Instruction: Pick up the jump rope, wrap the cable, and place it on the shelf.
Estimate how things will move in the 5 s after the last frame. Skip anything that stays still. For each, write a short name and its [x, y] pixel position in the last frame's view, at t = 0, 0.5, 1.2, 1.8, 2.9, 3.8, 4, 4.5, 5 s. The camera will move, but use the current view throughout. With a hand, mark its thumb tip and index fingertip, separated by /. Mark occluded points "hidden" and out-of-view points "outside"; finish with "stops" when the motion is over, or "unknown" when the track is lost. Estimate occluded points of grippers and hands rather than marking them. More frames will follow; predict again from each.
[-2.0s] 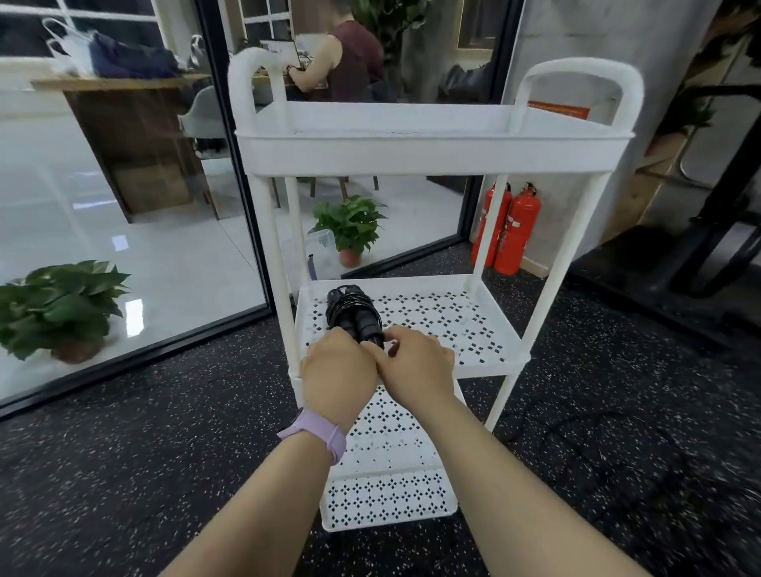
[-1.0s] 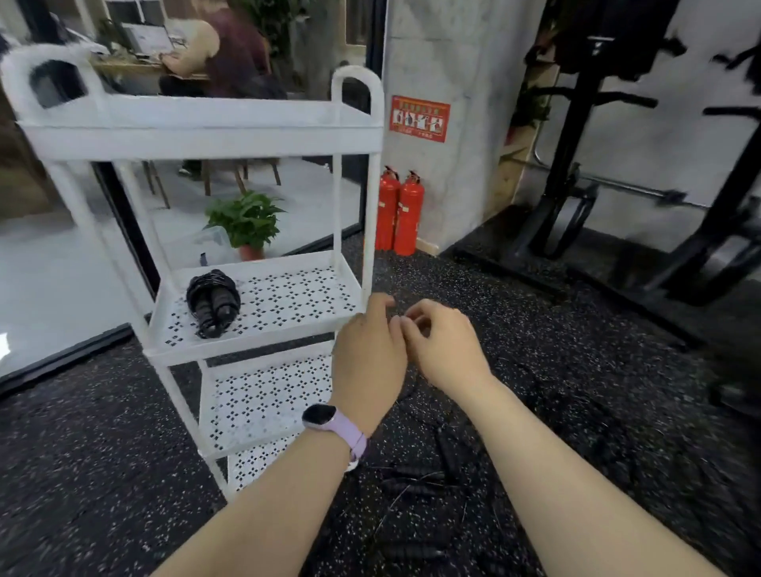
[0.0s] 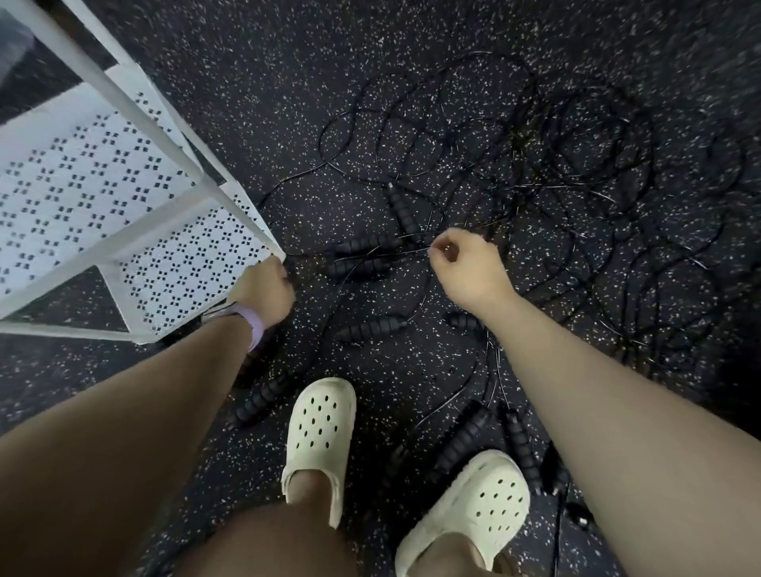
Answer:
black jump rope with foam handles: [260, 390] [260, 390] [282, 378] [329, 306] [161, 457] [130, 425] [142, 418] [300, 433] [478, 369]
left hand: [280, 282]/[281, 280] [275, 340]/[262, 320] [302, 385]/[290, 380] [358, 298]/[362, 290] [255, 389]/[264, 388] [188, 350]/[175, 358] [222, 307]/[225, 297] [376, 285]/[366, 261] [456, 224]/[447, 231]
right hand: [433, 249]/[429, 255] [374, 287]/[371, 291] [367, 302]/[364, 309] [375, 284]/[375, 287] outside outside outside outside/[673, 56] [724, 84]/[687, 120]

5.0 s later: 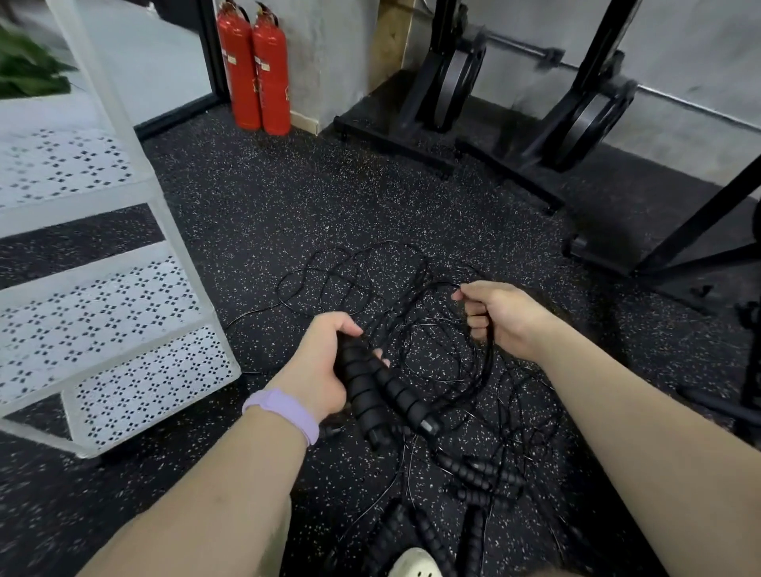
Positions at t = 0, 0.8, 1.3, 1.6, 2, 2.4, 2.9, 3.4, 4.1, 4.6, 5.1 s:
black jump rope with foam handles: [375, 387] [359, 365] [366, 356] [364, 338] [388, 349] [418, 366] [439, 349] [449, 344] [455, 343] [509, 319] [484, 318]
left hand: [367, 335]/[365, 340] [365, 301]/[367, 297] [353, 284]/[368, 300] [352, 277]/[359, 280] [394, 290]/[395, 295] [423, 317]/[431, 309] [436, 296]/[438, 285] [429, 273]/[441, 271] [405, 254]/[404, 279] [412, 271]/[410, 303] [461, 330]/[438, 345]
right hand: [463, 290]/[453, 301] [453, 244]/[443, 246] [447, 225]/[440, 224] [454, 218]/[458, 204] [364, 335]/[361, 351] [392, 370]/[389, 356] [417, 346]/[410, 340] [438, 329]/[416, 333] [438, 324]/[415, 325] [491, 296]/[452, 286] [469, 345]/[473, 332]

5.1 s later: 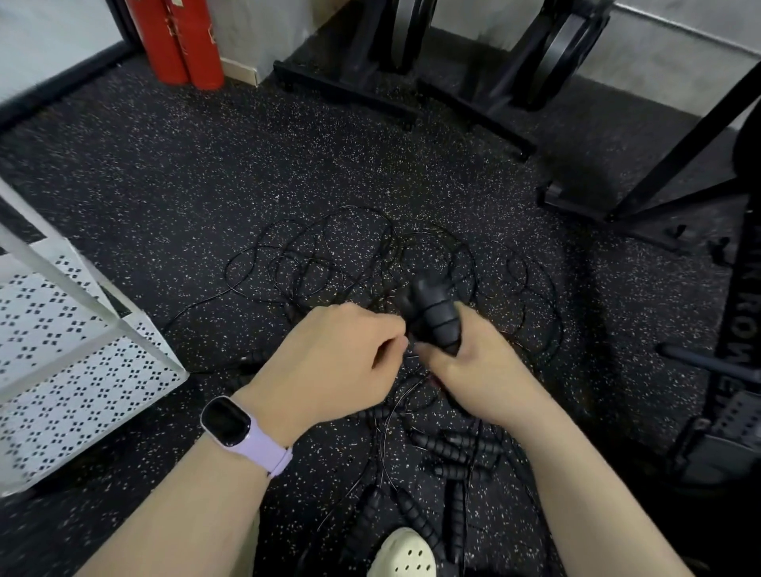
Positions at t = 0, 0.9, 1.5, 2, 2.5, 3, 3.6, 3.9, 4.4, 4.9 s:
black jump rope with foam handles: [433, 314] [402, 447] [408, 434] [427, 398] [476, 323] [471, 332] [403, 435] [409, 441] [447, 390] [514, 317]
left hand: [403, 334]/[375, 356] [433, 396]/[375, 382] [408, 312]/[360, 339] [419, 283]/[407, 320] [402, 315]/[385, 347] [423, 321]/[403, 333] [438, 387]/[407, 383] [431, 368]/[398, 381] [421, 307]/[394, 358] [411, 327]/[375, 334]
right hand: [419, 346]/[423, 329] [370, 463]/[387, 463] [373, 418]/[412, 437] [406, 383]/[405, 427] [470, 280]/[447, 307] [450, 330]/[468, 354] [400, 445]/[412, 445] [381, 419]/[397, 447] [440, 366]/[426, 410] [526, 267]/[487, 301]

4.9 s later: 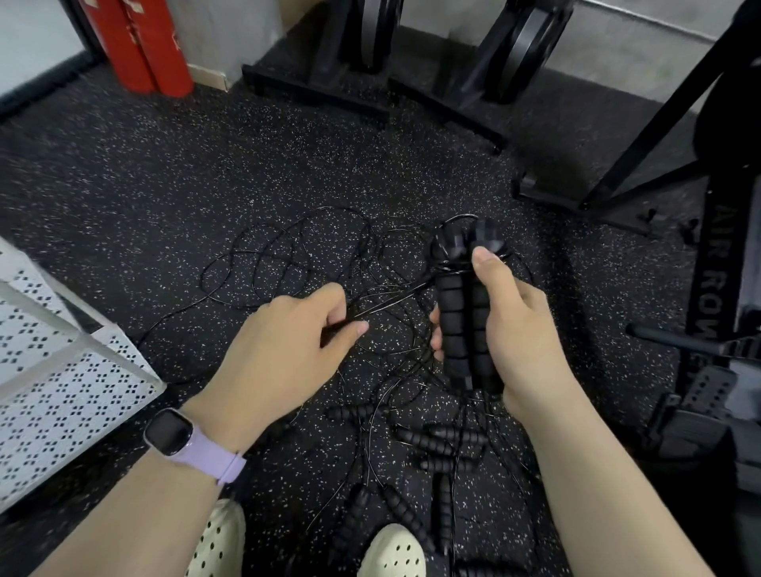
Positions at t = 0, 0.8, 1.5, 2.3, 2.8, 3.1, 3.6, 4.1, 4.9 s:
black jump rope with foam handles: [466, 303] [433, 298] [381, 438] [387, 412] [400, 371] [445, 325] [443, 328] [463, 310] [506, 294]
left hand: [367, 320]/[332, 329] [374, 345]/[346, 365] [385, 392]/[318, 366] [397, 313]/[363, 364] [340, 341]/[358, 339] [357, 322]/[362, 344] [349, 328]/[354, 344] [357, 313]/[348, 333] [323, 321]/[329, 337]
right hand: [473, 252]/[442, 289] [409, 299]/[431, 270] [351, 429]/[356, 414] [369, 410]/[362, 383] [382, 338]/[366, 330] [435, 278]/[412, 301] [446, 258]/[398, 306] [467, 253]/[435, 276] [525, 239]/[472, 259]

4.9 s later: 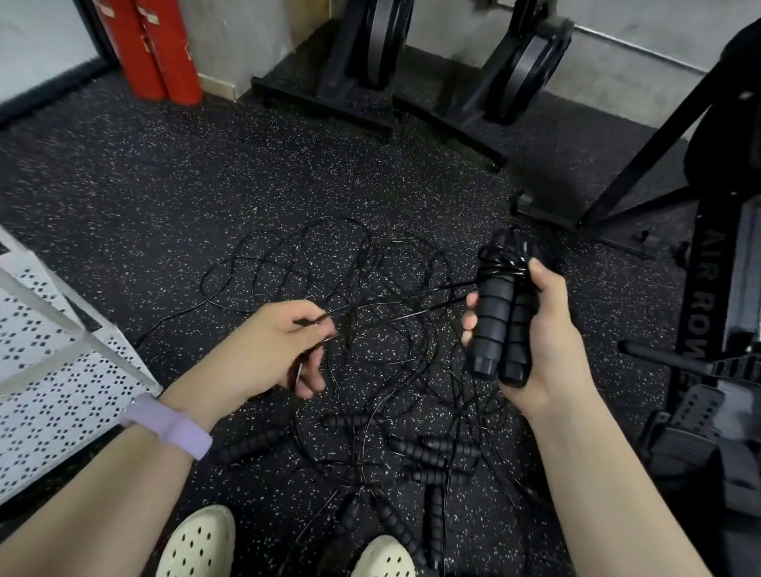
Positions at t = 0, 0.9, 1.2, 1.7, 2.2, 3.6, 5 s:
black jump rope with foam handles: [503, 307] [462, 325] [411, 326] [438, 349] [357, 462] [407, 310] [371, 332]
left hand: [326, 328]/[331, 343] [333, 383]/[305, 329] [365, 286]/[383, 309] [366, 313]/[324, 348] [402, 383]/[352, 380] [366, 324]/[359, 363] [354, 317]/[357, 351]
right hand: [522, 256]/[472, 273] [462, 271]/[428, 294] [416, 263]/[368, 310] [404, 322]/[415, 322] [343, 527]/[321, 419] [397, 335]/[395, 315] [376, 372]/[369, 340]

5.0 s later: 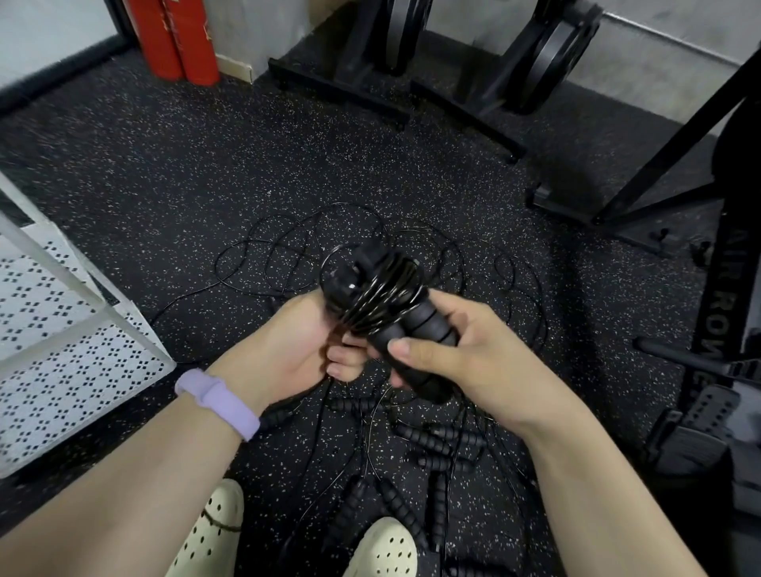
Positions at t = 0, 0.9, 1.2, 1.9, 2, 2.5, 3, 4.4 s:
black jump rope with foam handles: [389, 312] [400, 414] [387, 404] [453, 291] [459, 296] [404, 357] [376, 374] [338, 300]
left hand: [372, 297]/[375, 329] [416, 366]/[388, 369] [388, 361]/[375, 373] [380, 344]/[351, 363] [380, 339]/[367, 357] [399, 350]/[386, 374] [374, 286]/[354, 320] [223, 211]/[260, 259]
right hand: [393, 350]/[386, 320] [423, 444]/[411, 423] [423, 452]/[397, 431] [447, 305]/[444, 285] [451, 306]/[454, 277] [400, 383]/[377, 344] [366, 401]/[360, 353] [332, 322]/[330, 312]

